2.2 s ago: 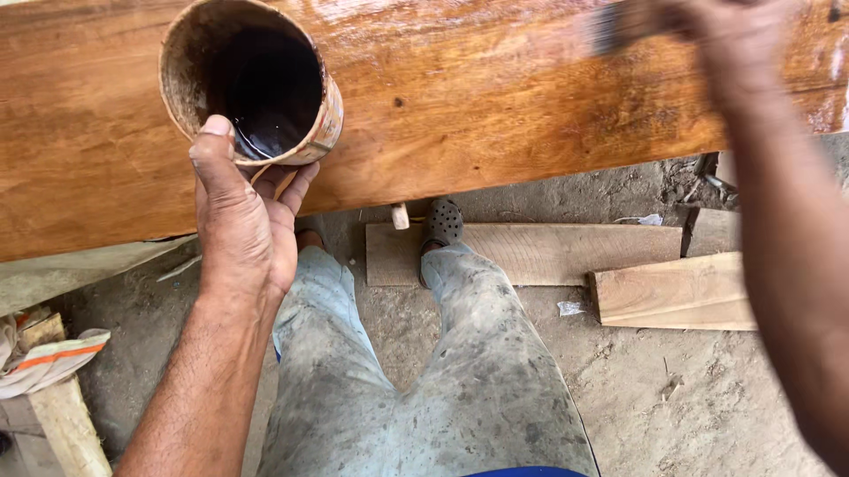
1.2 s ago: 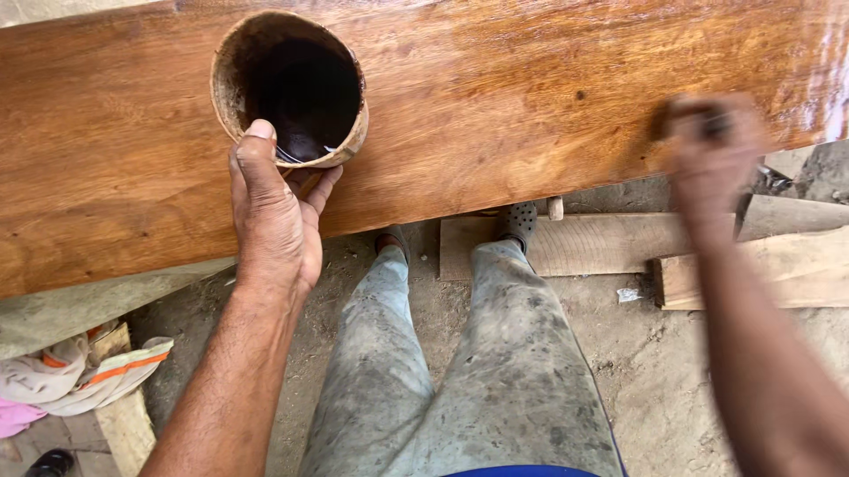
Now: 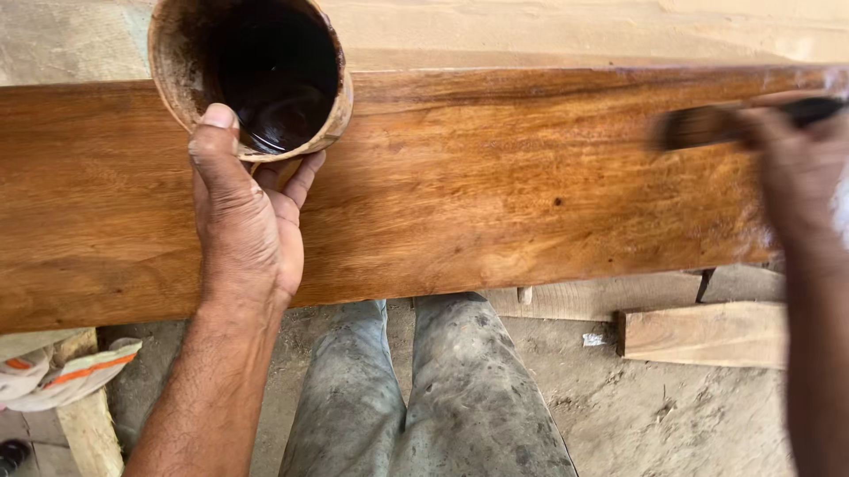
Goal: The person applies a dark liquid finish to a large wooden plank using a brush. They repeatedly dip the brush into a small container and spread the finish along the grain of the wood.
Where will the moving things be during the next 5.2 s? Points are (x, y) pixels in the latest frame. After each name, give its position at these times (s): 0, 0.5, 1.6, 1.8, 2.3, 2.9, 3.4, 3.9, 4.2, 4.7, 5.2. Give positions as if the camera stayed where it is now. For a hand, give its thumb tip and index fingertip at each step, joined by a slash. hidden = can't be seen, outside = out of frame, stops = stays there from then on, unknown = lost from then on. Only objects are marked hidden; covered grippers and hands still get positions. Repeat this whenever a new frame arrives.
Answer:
small round container of dark finish: (251, 73) (306, 62) (265, 99) (248, 111) (286, 147) (302, 153) (295, 150) (279, 138) (264, 123) (238, 124) (269, 133)
paintbrush with black handle: (743, 121) (800, 12) (551, 163) (439, 179) (416, 185) (292, 176) (290, 186) (323, 161) (428, 122) (485, 114) (492, 119)
left hand: (218, 107)/(244, 93) (279, 92)/(283, 86) (222, 134)/(243, 126) (204, 139)/(227, 131) (238, 168)/(239, 143) (264, 185)/(250, 157) (251, 178)/(245, 153) (241, 166)/(248, 143) (218, 150)/(239, 136) (190, 153)/(215, 140) (229, 160)/(247, 147)
right hand: (730, 109)/(738, 111) (780, 5)/outside (548, 172)/(551, 168) (462, 182)/(471, 175) (426, 189)/(440, 177) (288, 199)/(282, 178) (280, 199)/(280, 181) (317, 163)/(331, 156) (462, 136)/(469, 130) (480, 92)/(481, 98) (506, 114)/(514, 114)

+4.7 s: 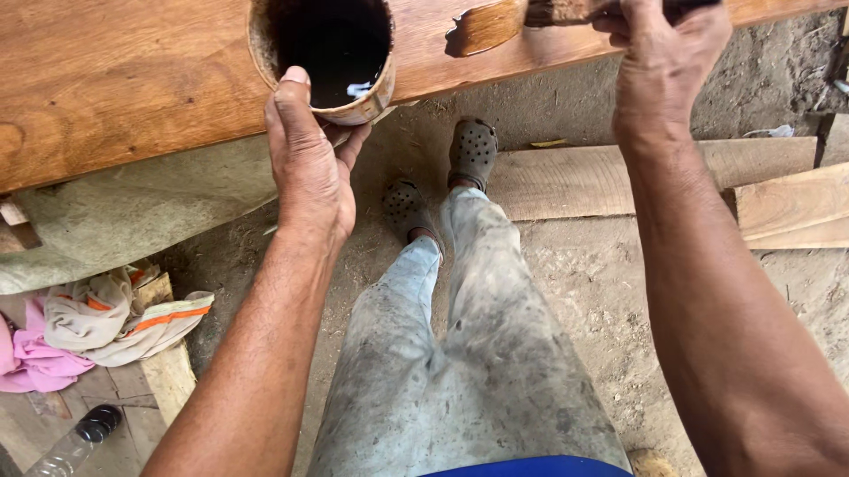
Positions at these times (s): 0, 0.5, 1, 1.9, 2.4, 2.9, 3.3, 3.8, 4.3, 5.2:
small round container of dark finish: (322, 50) (356, 58) (352, 42) (329, 15) (289, 30) (141, 65) (194, 66) (175, 65) (199, 48) (297, 13)
paintbrush with black handle: (604, 9) (599, 21) (549, 34) (501, 40) (599, 4) (348, 44) (494, 33) outside (380, 12) (734, 6)
left hand: (285, 82)/(296, 75) (325, 87)/(329, 80) (324, 80)/(327, 73) (296, 45)/(310, 46) (255, 60)/(281, 60) (98, 106)/(148, 94) (155, 95)/(197, 95) (130, 97)/(177, 88) (160, 82)/(197, 71) (265, 34)/(290, 41)
right hand: outside (620, 11)/(626, 12) (550, 27)/(554, 27) (518, 41)/(523, 40) outside (358, 37)/(369, 39) (484, 17)/(493, 18) outside (394, 2)/(403, 1) outside

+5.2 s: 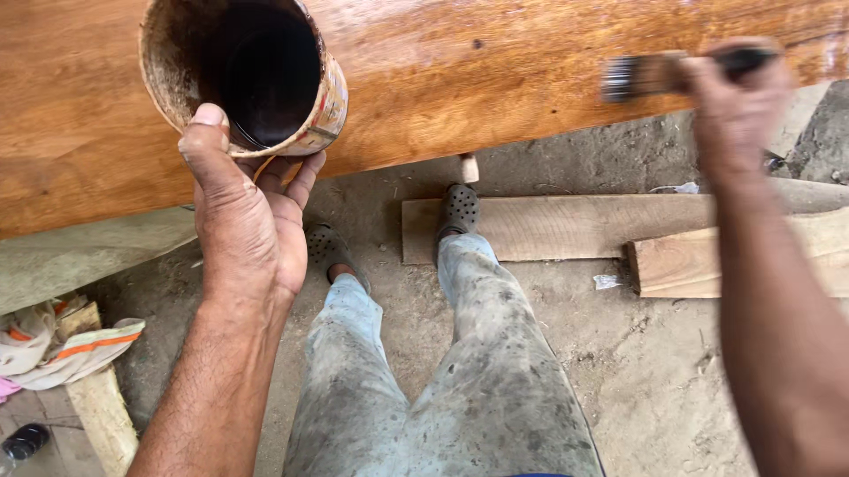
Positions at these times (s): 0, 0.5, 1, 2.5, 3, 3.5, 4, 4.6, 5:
small round container of dark finish: (244, 70) (271, 57) (272, 67) (364, 81) (413, 90) (308, 85) (177, 110) (37, 124) outside
paintbrush with black handle: (685, 70) (467, 118) (544, 82) (568, 114) (599, 98) (672, 65) (407, 135) (512, 106) (246, 125)
left hand: (201, 99)/(241, 92) (230, 99)/(269, 85) (233, 109)/(266, 92) (330, 112)/(348, 103) (394, 131)/(377, 104) (274, 113)/(297, 98) (126, 139)/(174, 117) outside/(47, 129) outside/(12, 127)
right hand: (690, 64)/(706, 51) (493, 116)/(500, 115) (544, 88)/(552, 92) (602, 111)/(614, 105) (587, 94)/(592, 99) (657, 62)/(660, 56) (392, 135)/(395, 128) (479, 86)/(487, 90) (272, 136)/(274, 129)

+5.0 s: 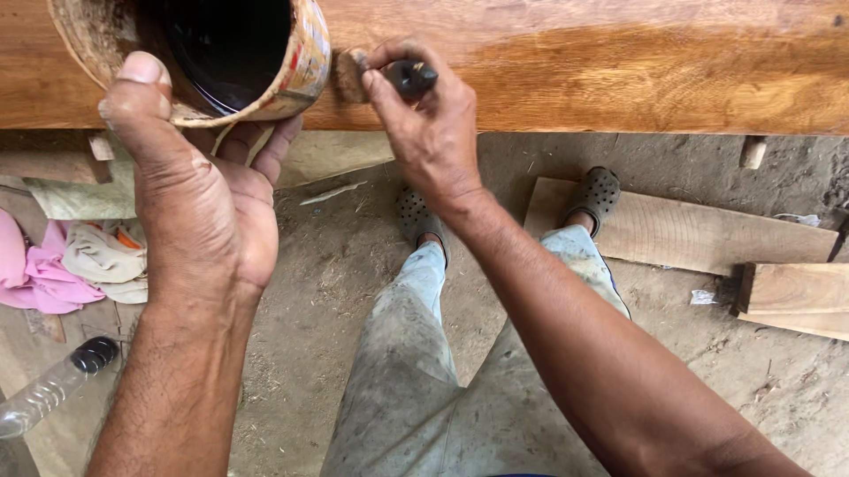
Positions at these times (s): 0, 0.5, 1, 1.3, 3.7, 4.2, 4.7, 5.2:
small round container of dark finish: (194, 37) (296, 36) (410, 20) (441, 8) outside outside (773, 22) outside
paintbrush with black handle: (382, 76) (604, 72) outside (591, 101) hidden hidden (803, 100) (562, 115)
left hand: (135, 78)/(188, 46) (262, 72)/(288, 51) (389, 46)/(385, 32) (429, 32)/(406, 21) outside/(813, 61) outside/(758, 33) (839, 58)/(674, 15) (573, 17)/outside
right hand: (405, 92)/(409, 84) (612, 70)/(615, 69) (835, 101)/(835, 98) (611, 108)/(621, 106) unknown

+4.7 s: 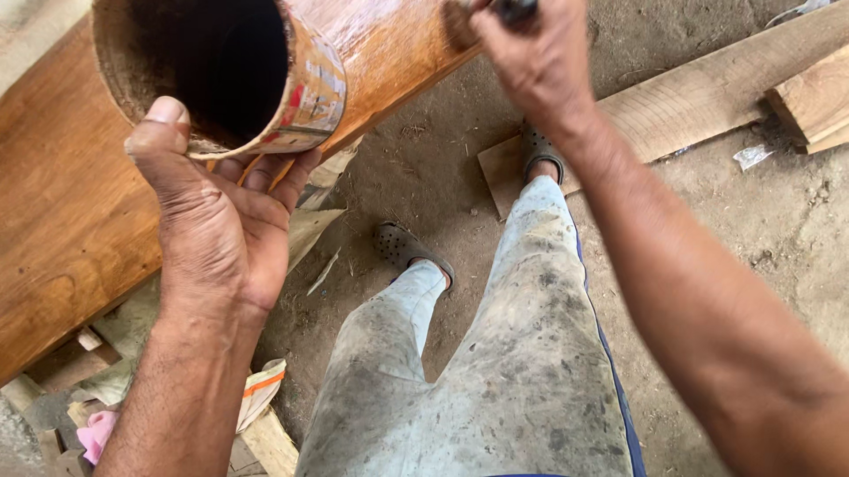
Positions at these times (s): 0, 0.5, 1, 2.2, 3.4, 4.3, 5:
small round container of dark finish: (219, 66) outside outside (120, 199) (120, 193) (50, 217) (80, 178)
paintbrush with black handle: (488, 13) (283, 164) hidden (21, 255) (40, 239) (237, 103) outside
left hand: (159, 116)/(205, 84) outside/(16, 172) outside (88, 251)/(103, 214) (97, 240)/(112, 211) (24, 276)/(77, 233) (45, 236)/(104, 193)
right hand: outside (279, 178)/(273, 171) outside (24, 264)/outside (49, 250)/(35, 244) (242, 90)/(256, 74) outside

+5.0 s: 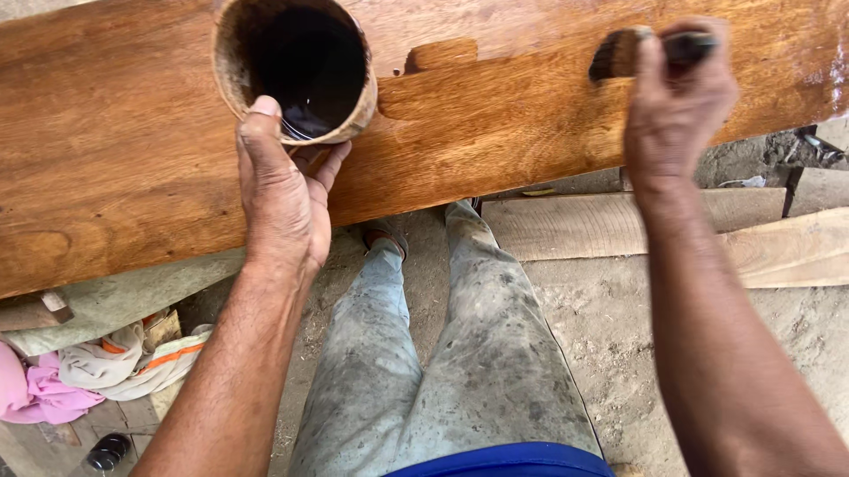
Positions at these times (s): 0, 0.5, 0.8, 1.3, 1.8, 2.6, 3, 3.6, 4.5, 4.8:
small round container of dark finish: (295, 69) (272, 43) (297, 44) (258, 41) (227, 29) (172, 35) (163, 36) (169, 45) (204, 41) (222, 49)
paintbrush with black handle: (653, 52) (573, 87) (614, 81) (629, 46) (433, 61) (551, 5) (336, 35) (416, 50) (385, 93) (603, 77)
left hand: (262, 107)/(279, 93) (235, 76)/(258, 74) (263, 74)/(288, 68) (221, 72)/(253, 62) (189, 63)/(225, 54) (132, 83)/(172, 61) (116, 83)/(161, 49) (125, 92)/(176, 66) (157, 70)/(202, 57) (182, 83)/(216, 74)
right hand: (650, 42)/(660, 38) (576, 76)/(588, 78) (608, 57)/(613, 64) (627, 12)/(644, 15) (439, 67)/(444, 66) outside (336, 46)/(340, 40) (413, 47)/(417, 48) (391, 87)/(396, 86) (599, 56)/(602, 57)

